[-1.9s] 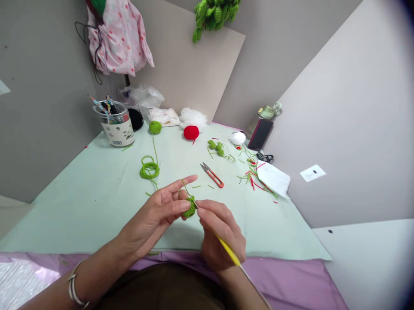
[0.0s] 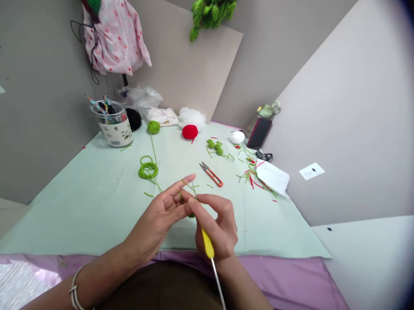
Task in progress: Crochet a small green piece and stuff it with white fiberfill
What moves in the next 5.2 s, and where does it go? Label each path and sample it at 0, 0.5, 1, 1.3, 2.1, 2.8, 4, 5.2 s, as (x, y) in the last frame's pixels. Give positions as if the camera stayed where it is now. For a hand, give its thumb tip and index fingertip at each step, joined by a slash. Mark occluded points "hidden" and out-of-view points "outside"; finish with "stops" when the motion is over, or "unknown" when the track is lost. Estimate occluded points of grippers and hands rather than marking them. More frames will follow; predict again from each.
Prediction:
yellow-handled crochet hook: (208, 245) (236, 200) (233, 192) (243, 208) (231, 203) (224, 191) (223, 194) (234, 194)
left hand: (197, 198)/(197, 174) (197, 207)/(203, 187) (196, 206)/(198, 183) (193, 205)/(195, 183) (196, 207)/(200, 185) (199, 210)/(204, 181) (195, 202)/(195, 174) (195, 208)/(198, 182)
right hand: (199, 207)/(191, 201) (221, 199)/(212, 202) (222, 192)/(212, 198) (218, 205)/(207, 206) (213, 202)/(204, 202) (217, 194)/(209, 199) (216, 192)/(206, 194) (222, 193)/(211, 199)

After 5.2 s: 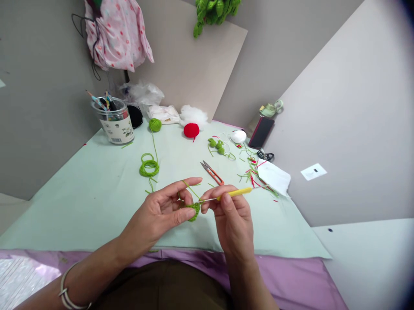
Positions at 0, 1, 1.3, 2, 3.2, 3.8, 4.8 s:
yellow-handled crochet hook: (237, 193) (216, 256) (248, 221) (233, 201) (232, 190) (212, 260) (242, 200)
small green crochet piece: (193, 212) (191, 205) (186, 212) (190, 209) (195, 213) (192, 203) (187, 203)
left hand: (197, 207)/(200, 180) (195, 204)/(194, 178) (192, 206)/(198, 180) (193, 202)/(196, 177) (195, 207)/(201, 182) (194, 201)/(195, 176) (189, 194)/(197, 182)
right hand: (225, 192)/(213, 198) (201, 218)/(187, 209) (218, 211)/(208, 207) (213, 198)/(204, 197) (221, 189)/(212, 197) (198, 218)/(185, 212) (222, 197)/(213, 196)

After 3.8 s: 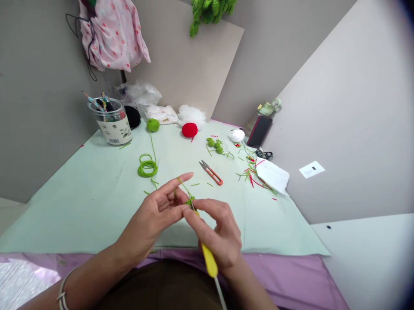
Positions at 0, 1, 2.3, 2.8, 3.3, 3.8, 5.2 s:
yellow-handled crochet hook: (210, 260) (239, 200) (244, 204) (211, 244) (235, 194) (237, 197) (246, 239)
small green crochet piece: (190, 203) (186, 203) (184, 205) (189, 212) (196, 211) (188, 210) (187, 204)
loose coil of green yarn: (148, 168) (148, 168) (148, 168) (148, 168) (150, 175) stops
left hand: (192, 201)/(193, 176) (187, 194)/(195, 182) (190, 200)/(197, 180) (195, 196)/(201, 182) (193, 204)/(200, 183) (193, 208)/(197, 183) (189, 204)/(197, 188)
right hand: (196, 218)/(183, 212) (220, 197)/(211, 196) (218, 201)/(207, 201) (199, 208)/(191, 201) (215, 194)/(207, 196) (218, 199)/(206, 206) (213, 219)/(199, 218)

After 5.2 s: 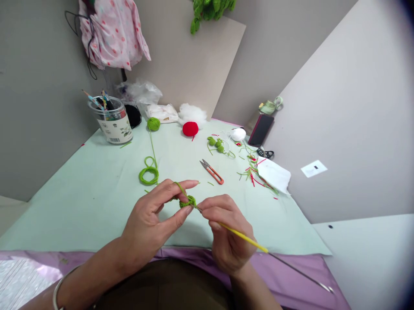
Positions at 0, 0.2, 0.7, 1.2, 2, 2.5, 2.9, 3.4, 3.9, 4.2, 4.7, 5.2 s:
yellow-handled crochet hook: (247, 239) (243, 234) (241, 234) (235, 202) (242, 196) (235, 191) (242, 223) (251, 208) (250, 202) (249, 204) (250, 205) (244, 235)
small green crochet piece: (188, 203) (192, 207) (186, 209) (191, 207) (185, 205) (195, 210) (189, 205) (190, 214) (193, 211) (194, 210) (194, 210) (197, 215)
loose coil of green yarn: (148, 176) (148, 176) (150, 180) (151, 180) (151, 184) (150, 184) (150, 184) (152, 188) stops
left hand: (189, 203)/(198, 187) (196, 204)/(198, 180) (189, 202)/(195, 173) (195, 203)/(197, 177) (189, 194)/(197, 184) (195, 208)/(200, 184) (193, 205)/(195, 178) (194, 207)/(197, 174) (196, 205)/(197, 195) (195, 206)/(194, 197) (195, 204)/(194, 197) (198, 209)/(200, 194)
right hand: (214, 218)/(199, 217) (211, 216)/(197, 213) (210, 214)/(200, 208) (212, 198)/(204, 198) (224, 194)/(215, 197) (222, 190)/(212, 196) (213, 210)/(200, 207) (225, 205)/(215, 202) (232, 198)/(222, 200) (229, 199)/(219, 200) (227, 200)/(218, 199) (214, 209)/(206, 205)

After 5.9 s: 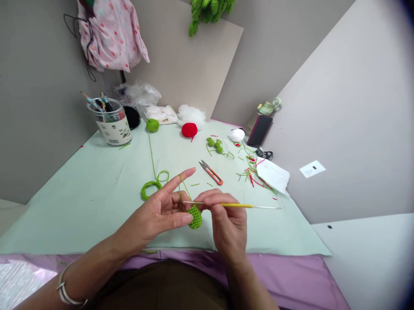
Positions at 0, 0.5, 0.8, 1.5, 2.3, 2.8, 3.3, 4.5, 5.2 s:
yellow-handled crochet hook: (234, 205) (244, 224) (213, 259) (221, 242) (233, 192) (238, 194) (217, 263) (233, 233) (237, 198)
small green crochet piece: (195, 217) (187, 208) (191, 206) (189, 214) (194, 212) (190, 212) (190, 203) (189, 208) (199, 211)
left hand: (193, 213)/(192, 169) (192, 205)/(189, 171) (194, 205)/(193, 174) (195, 197)/(199, 180) (193, 204)/(199, 179) (193, 209)/(200, 181) (192, 204)/(196, 179) (193, 197)/(203, 183) (196, 207)/(203, 184)
right hand: (214, 204)/(205, 204) (213, 212)/(201, 211) (197, 218)/(184, 214) (196, 212)/(189, 204) (218, 192)/(211, 197) (220, 196)/(210, 202) (201, 219)/(188, 215) (205, 209)/(196, 205) (215, 196)/(208, 197)

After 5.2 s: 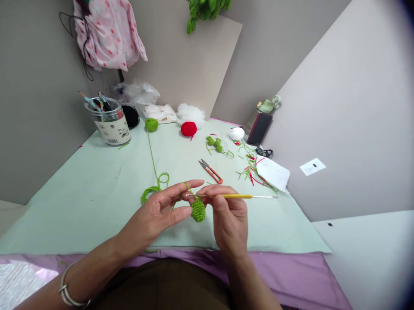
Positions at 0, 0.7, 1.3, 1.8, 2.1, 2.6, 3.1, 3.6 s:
yellow-handled crochet hook: (235, 196) (241, 229) (229, 200) (242, 207) (230, 191) (255, 191) (253, 126) (229, 115)
small green crochet piece: (198, 210) (189, 204) (193, 212) (182, 204) (196, 207) (201, 212) (197, 161) (182, 139)
loose coil of green yarn: (151, 195) (151, 195) (151, 195) (149, 195) (146, 197) (158, 184) (170, 170) (173, 145)
left hand: (195, 206)/(201, 183) (192, 203)/(195, 176) (193, 203)/(200, 182) (188, 195)/(197, 184) (199, 201)/(198, 189) (213, 211)/(205, 202) (207, 162)/(196, 163) (192, 134)/(189, 144)
right hand: (214, 195)/(206, 196) (209, 210)/(195, 209) (212, 197)/(203, 200) (216, 200)/(208, 197) (213, 190)/(205, 192) (232, 167)/(222, 163) (238, 108)/(223, 103) (215, 112)/(208, 114)

